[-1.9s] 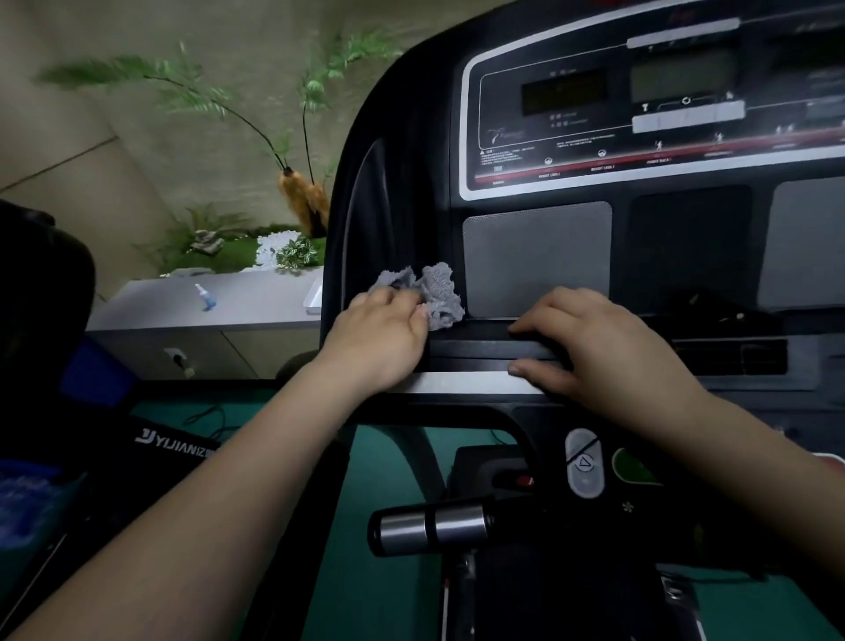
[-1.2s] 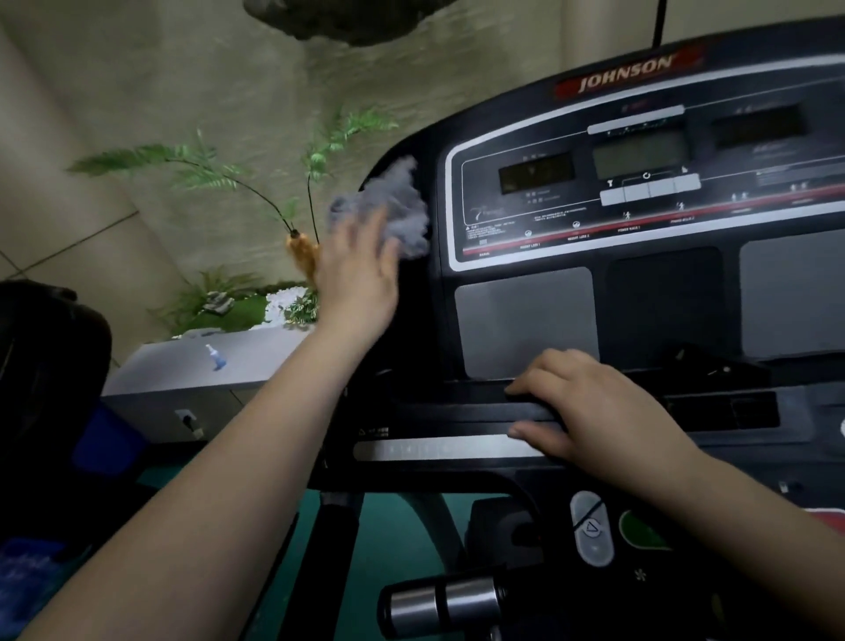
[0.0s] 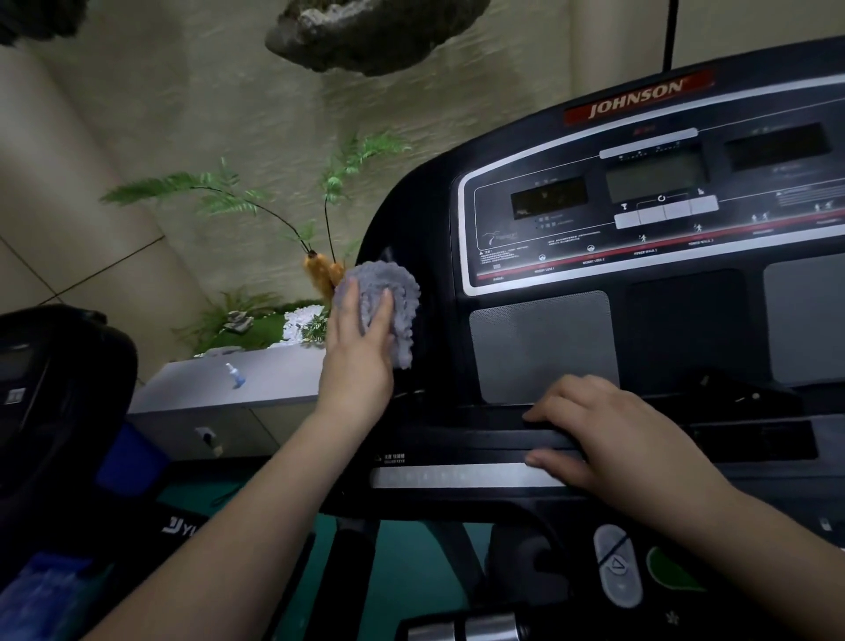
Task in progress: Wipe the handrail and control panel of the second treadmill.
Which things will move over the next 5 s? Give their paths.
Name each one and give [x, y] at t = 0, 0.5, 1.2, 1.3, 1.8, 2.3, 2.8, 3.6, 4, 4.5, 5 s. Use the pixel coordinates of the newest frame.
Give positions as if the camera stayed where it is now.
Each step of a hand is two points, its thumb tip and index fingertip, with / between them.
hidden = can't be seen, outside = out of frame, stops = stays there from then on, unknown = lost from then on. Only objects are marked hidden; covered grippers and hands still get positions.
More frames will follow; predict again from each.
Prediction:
gray cleaning cloth: [383, 304] [372, 300] [423, 365] [427, 379] [423, 398] [547, 410] [568, 405] [645, 400] [607, 398] outside outside
left hand: [382, 335]/[384, 291] [370, 335]/[363, 277] [438, 375]/[435, 366] [435, 386]/[437, 388] [424, 411]/[424, 391] [550, 446]/[564, 403] [584, 448]/[597, 410] [673, 451]/[680, 405] [582, 414]/[589, 386] outside outside
right hand: [529, 461]/[531, 428] [528, 464]/[533, 430] [531, 461]/[533, 427] [532, 460]/[534, 427] [530, 459]/[534, 424] [590, 470]/[610, 419] [595, 476]/[623, 407] outside outside outside outside

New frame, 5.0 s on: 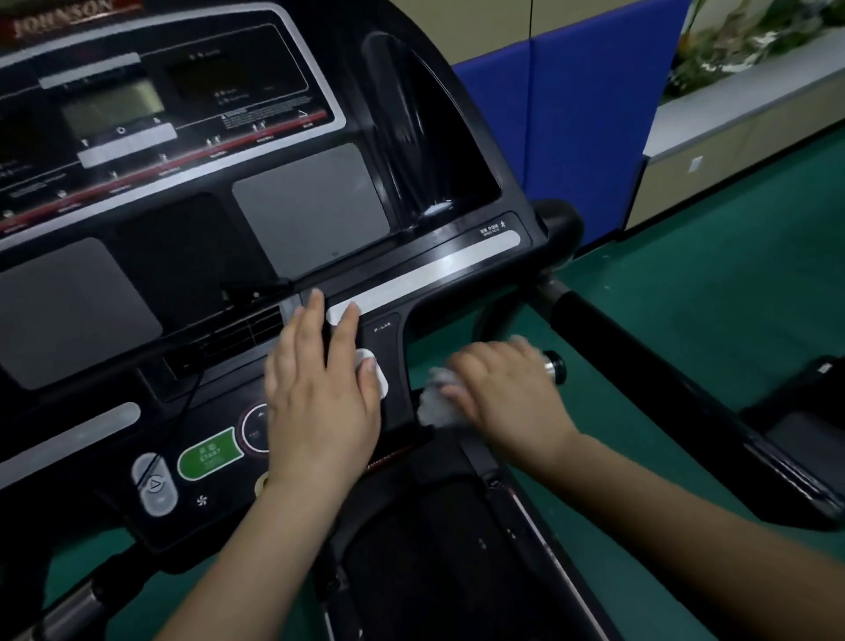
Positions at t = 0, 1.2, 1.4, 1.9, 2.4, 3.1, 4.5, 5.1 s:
gray cleaning cloth: [446, 397] [439, 402] [442, 398] [514, 378] [519, 382] [443, 119] [412, 100] [326, 39]
left hand: [362, 360]/[346, 312] [365, 361]/[344, 312] [362, 362]/[343, 310] [362, 361]/[344, 312] [363, 359]/[342, 311] [370, 304]/[347, 265] [374, 306]/[351, 269] [372, 306]/[353, 274]
right hand: [443, 382]/[456, 373] [442, 436]/[439, 378] [459, 401]/[450, 377] [527, 400]/[520, 359] [517, 405]/[509, 358] [421, 146]/[451, 97] [434, 103]/[411, 111] [315, 69]/[295, 22]

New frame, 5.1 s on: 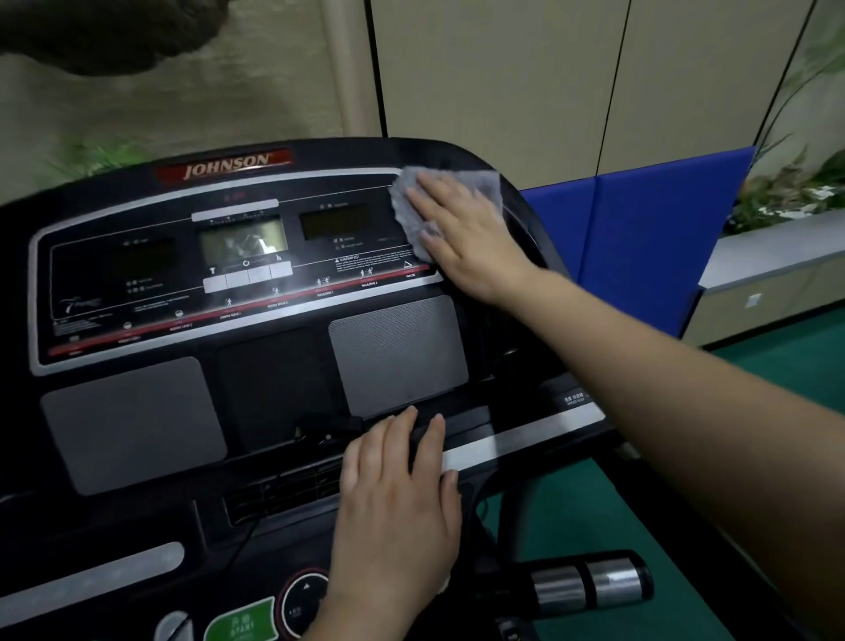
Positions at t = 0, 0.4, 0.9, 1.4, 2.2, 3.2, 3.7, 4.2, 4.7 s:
gray cleaning cloth: [442, 205] [469, 205] [495, 196] [508, 223] [512, 206] [504, 380] [500, 258] [509, 339] [517, 339]
right hand: [428, 229]/[417, 186] [438, 224]/[445, 179] [480, 211]/[489, 168] [513, 247]/[521, 189] [519, 217]/[525, 154] [499, 368]/[510, 383] [487, 293]/[482, 244] [500, 358]/[506, 369] [501, 354]/[497, 346]

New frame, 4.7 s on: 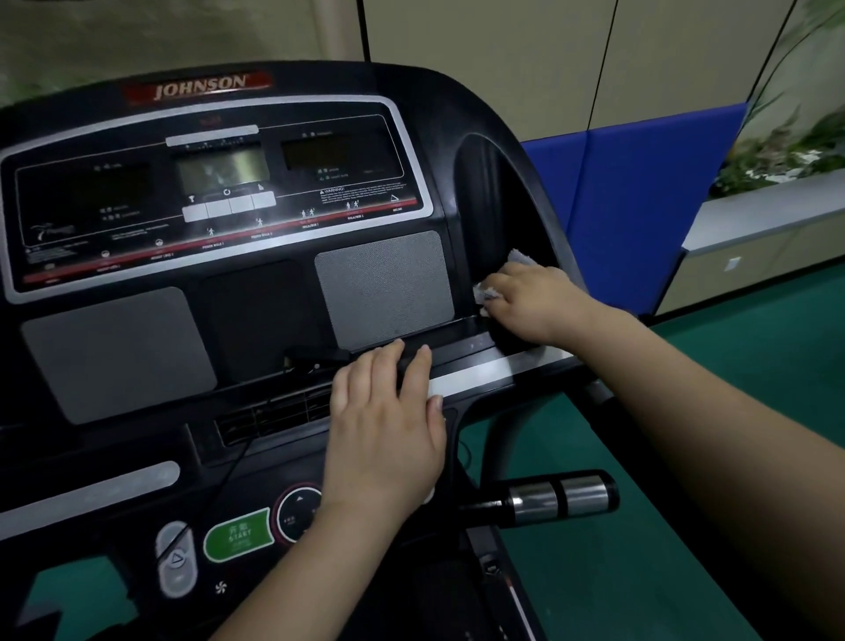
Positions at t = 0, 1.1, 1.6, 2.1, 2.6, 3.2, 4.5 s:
gray cleaning cloth: [502, 280] [574, 309] [775, 423] [670, 448] [644, 431] outside [649, 438]
left hand: [428, 396]/[413, 351] [429, 401]/[411, 354] [570, 501]/[564, 454] [592, 528]/[555, 487] [604, 522]/[564, 479] [601, 525]/[567, 472] [589, 527]/[550, 493]
right hand: [486, 293]/[483, 287] [571, 346]/[562, 303] [782, 419]/[764, 415] [660, 470]/[669, 422] [636, 452]/[641, 406] outside [647, 446]/[653, 412]

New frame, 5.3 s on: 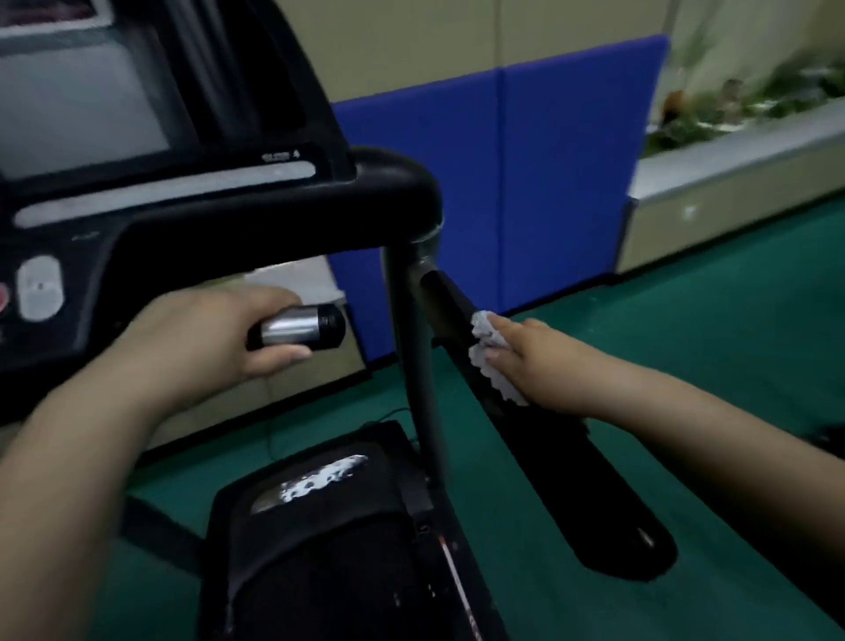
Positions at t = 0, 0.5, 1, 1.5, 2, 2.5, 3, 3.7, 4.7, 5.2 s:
gray cleaning cloth: [491, 357] [666, 469] [498, 344] [594, 417] [463, 323] [501, 385] [687, 545] [462, 620] [433, 308] [502, 452]
left hand: [309, 353]/[303, 317] [699, 495]/[565, 414] [653, 478]/[555, 424] [629, 476]/[548, 433] [643, 461]/[571, 427] [646, 471]/[569, 429] [662, 502]/[563, 450] outside/[406, 544] [429, 283]/[413, 278] [488, 429]/[506, 411]
right hand: [482, 344]/[485, 306] [706, 518]/[622, 438] [506, 345]/[480, 324] [586, 440]/[586, 392] [470, 319]/[454, 311] [496, 347]/[470, 376] [634, 476]/[628, 506] [555, 396]/[522, 365] [536, 388]/[520, 376] [532, 388]/[520, 372]

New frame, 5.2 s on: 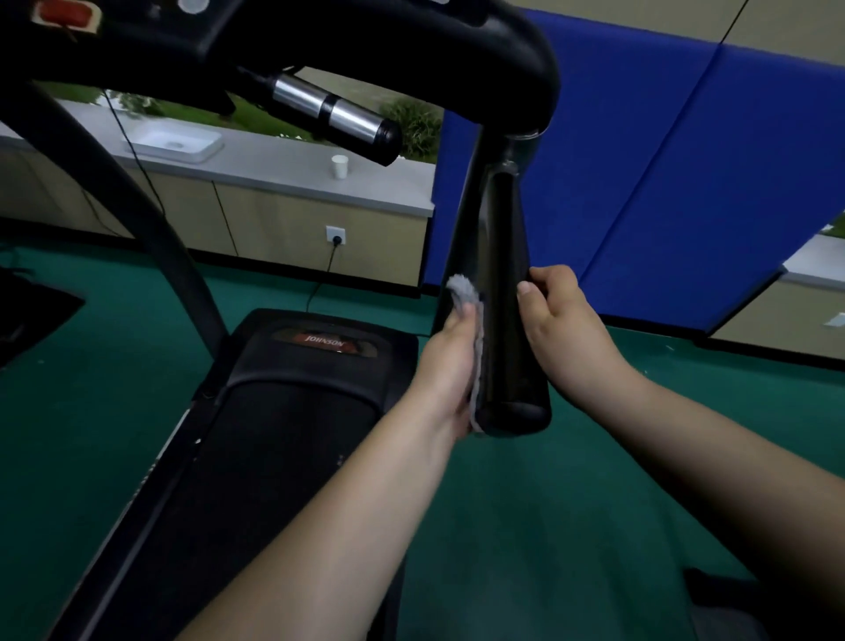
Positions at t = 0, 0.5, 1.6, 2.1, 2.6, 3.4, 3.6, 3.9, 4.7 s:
gray cleaning cloth: [469, 330] [511, 427] [480, 432] outside outside hidden hidden hidden hidden
left hand: [466, 300]/[493, 305] [478, 398]/[502, 389] [462, 379]/[471, 395] outside outside unknown
right hand: [520, 277]/[522, 271] [517, 278]/[527, 269] [522, 290]/[526, 267] [602, 619]/[607, 607] outside unknown

